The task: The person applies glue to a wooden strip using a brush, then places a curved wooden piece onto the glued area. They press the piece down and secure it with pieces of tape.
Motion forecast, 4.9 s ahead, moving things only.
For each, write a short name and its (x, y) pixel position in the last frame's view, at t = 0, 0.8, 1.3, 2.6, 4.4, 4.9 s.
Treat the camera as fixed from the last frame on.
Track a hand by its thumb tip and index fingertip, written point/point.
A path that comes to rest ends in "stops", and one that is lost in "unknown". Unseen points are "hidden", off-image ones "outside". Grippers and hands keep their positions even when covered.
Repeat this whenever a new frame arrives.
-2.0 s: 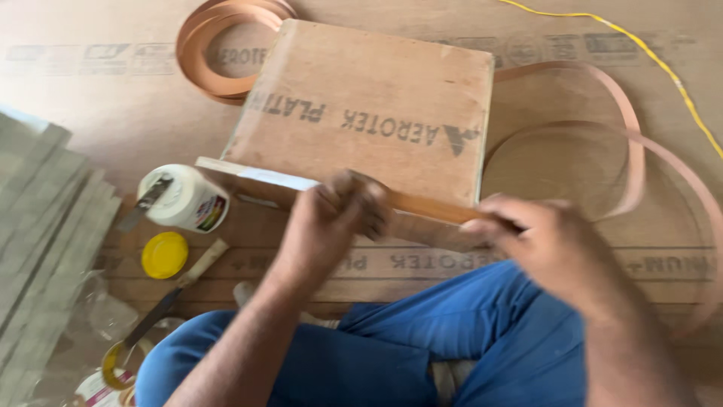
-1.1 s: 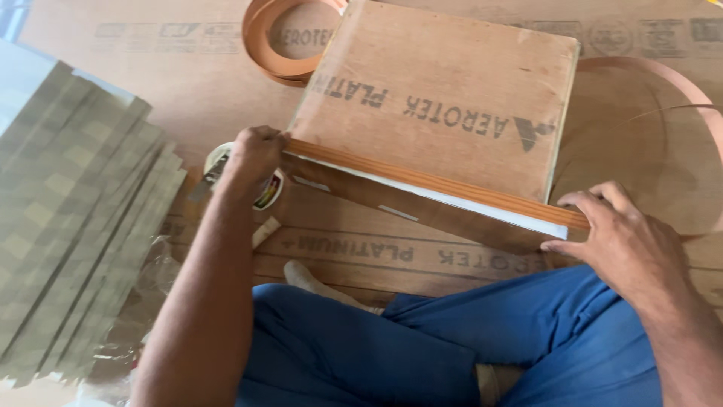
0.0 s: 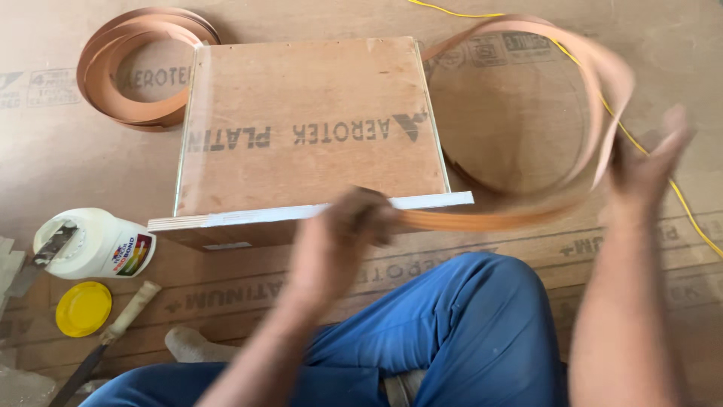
curly orange-brown edge banding strip: (610, 136) (531, 5) (549, 81) (662, 22) outside (582, 6)
orange-brown edge banding strip with white labels: (497, 190) (579, 99) outside (534, 71) (517, 192) (517, 192)
left hand: (381, 208)/(390, 212) (413, 102)/(410, 112) (588, 245)/(588, 243) outside unknown
right hand: (609, 135)/(672, 115) (557, 185)/(564, 179) (637, 144)/(639, 118) (705, 146)/(698, 185) (444, 58)/(441, 56) (439, 56)/(439, 59)

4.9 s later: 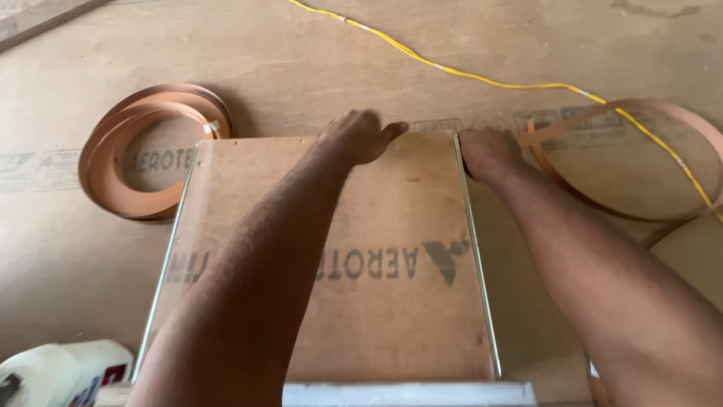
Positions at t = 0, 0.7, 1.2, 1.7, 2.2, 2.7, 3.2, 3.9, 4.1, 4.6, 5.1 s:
curly orange-brown edge banding strip: (655, 105) (633, 109) (677, 99) outside (617, 235) outside outside hidden hidden hidden hidden
orange-brown edge banding strip with white labels: (594, 375) (594, 375) (594, 375) (594, 375) (594, 375) (594, 375) (672, 373) hidden hidden outside outside
plywood drawer: (333, 262) (315, 269) (306, 274) (327, 274) stops
left hand: (410, 127)/(376, 132) (469, 164)/(432, 126) (459, 152)/(434, 140) (490, 286)/(473, 264) (93, 269)/(103, 262) (160, 281)/(186, 273) outside outside outside outside outside/(178, 395)
right hand: (469, 149)/(468, 150) (478, 167)/(466, 165) (522, 106)/(533, 104) (541, 221)/(532, 206) outside outside (647, 323)/(644, 317) outside outside outside (564, 395)/(550, 375)

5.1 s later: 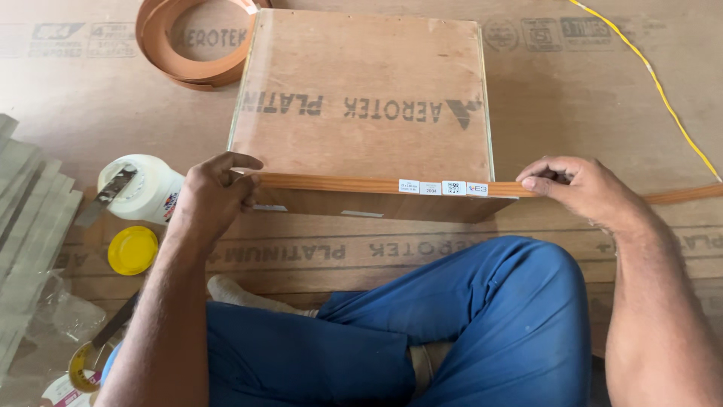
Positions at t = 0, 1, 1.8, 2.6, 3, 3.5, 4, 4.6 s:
orange-brown edge banding strip with white labels: (452, 188) (485, 179) (482, 178) (479, 178) (480, 179) (474, 180) (461, 190) (466, 184)
left hand: (255, 179)/(258, 168) (275, 183)/(274, 165) (274, 185)/(275, 167) (278, 185)/(277, 169) (279, 186)/(279, 166) (278, 188)/(281, 168) (256, 170)/(264, 134) (280, 188)/(283, 171)
right hand: (529, 183)/(521, 179) (519, 178)/(514, 179) (519, 180)/(518, 179) (520, 179)/(518, 180) (523, 181)/(521, 180) (492, 193)/(496, 176) (500, 200)/(502, 184) (492, 198)/(495, 183)

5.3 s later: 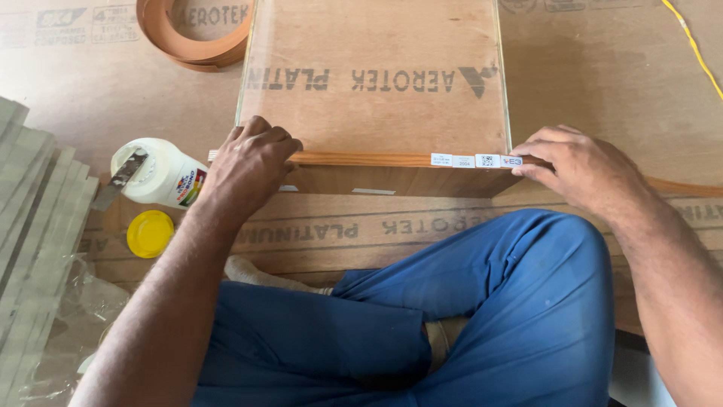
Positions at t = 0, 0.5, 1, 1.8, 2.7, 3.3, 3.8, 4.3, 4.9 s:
orange-brown edge banding strip with white labels: (486, 161) (448, 163) (478, 166) (485, 165) (483, 160) (455, 166) (481, 168) (471, 161) (495, 159)
left hand: (293, 170)/(298, 149) (296, 171)/(296, 150) (296, 171)/(299, 150) (296, 170)/(297, 156) (290, 167)/(289, 148) (353, 198)/(353, 152) (329, 203)/(294, 151) (328, 192)/(337, 150) (312, 170)/(315, 150)
right hand: (514, 173)/(516, 156) (442, 176)/(441, 155) (482, 179)/(482, 143) (319, 212)/(317, 150) (333, 220)/(346, 156) (442, 215)/(467, 161) (422, 210)/(439, 156) (459, 211)/(470, 160) (509, 170)/(508, 150)

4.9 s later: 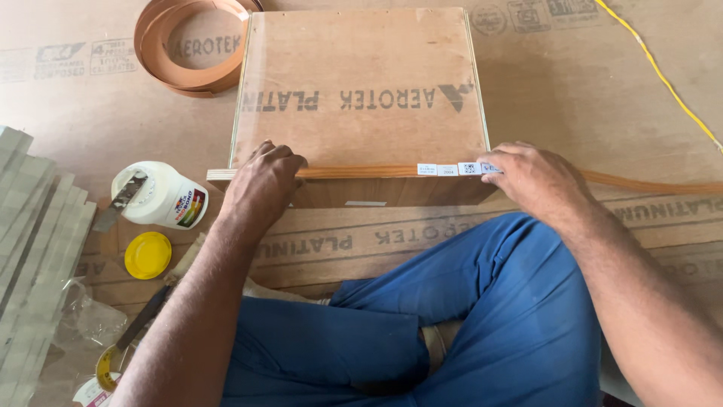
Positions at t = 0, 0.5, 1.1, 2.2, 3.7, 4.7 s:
orange-brown edge banding strip with white labels: (468, 168) (463, 163) (469, 164) (479, 162) (434, 169) (457, 158)
left hand: (299, 185)/(301, 166) (302, 186)/(303, 164) (301, 187)/(298, 166) (302, 186)/(299, 158) (198, 165)/(117, 102) (276, 191)/(282, 162)
right hand: (482, 179)/(480, 161) (465, 182)/(465, 153) (373, 185)/(375, 163) (498, 173)/(502, 153) (394, 171)/(395, 120) (480, 169)/(478, 140)

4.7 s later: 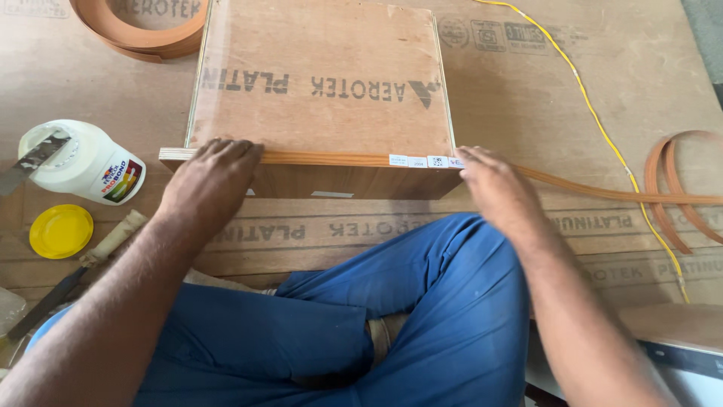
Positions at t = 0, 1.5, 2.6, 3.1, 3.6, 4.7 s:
left hand: (248, 175)/(258, 145) (307, 197)/(295, 139) (302, 200)/(293, 138) (265, 168)/(272, 144) (251, 170)/(250, 151) (314, 206)/(305, 157)
right hand: (455, 175)/(455, 148) (428, 200)/(453, 140) (375, 206)/(403, 142) (426, 187)/(431, 144) (451, 176)/(449, 158) (375, 219)/(383, 161)

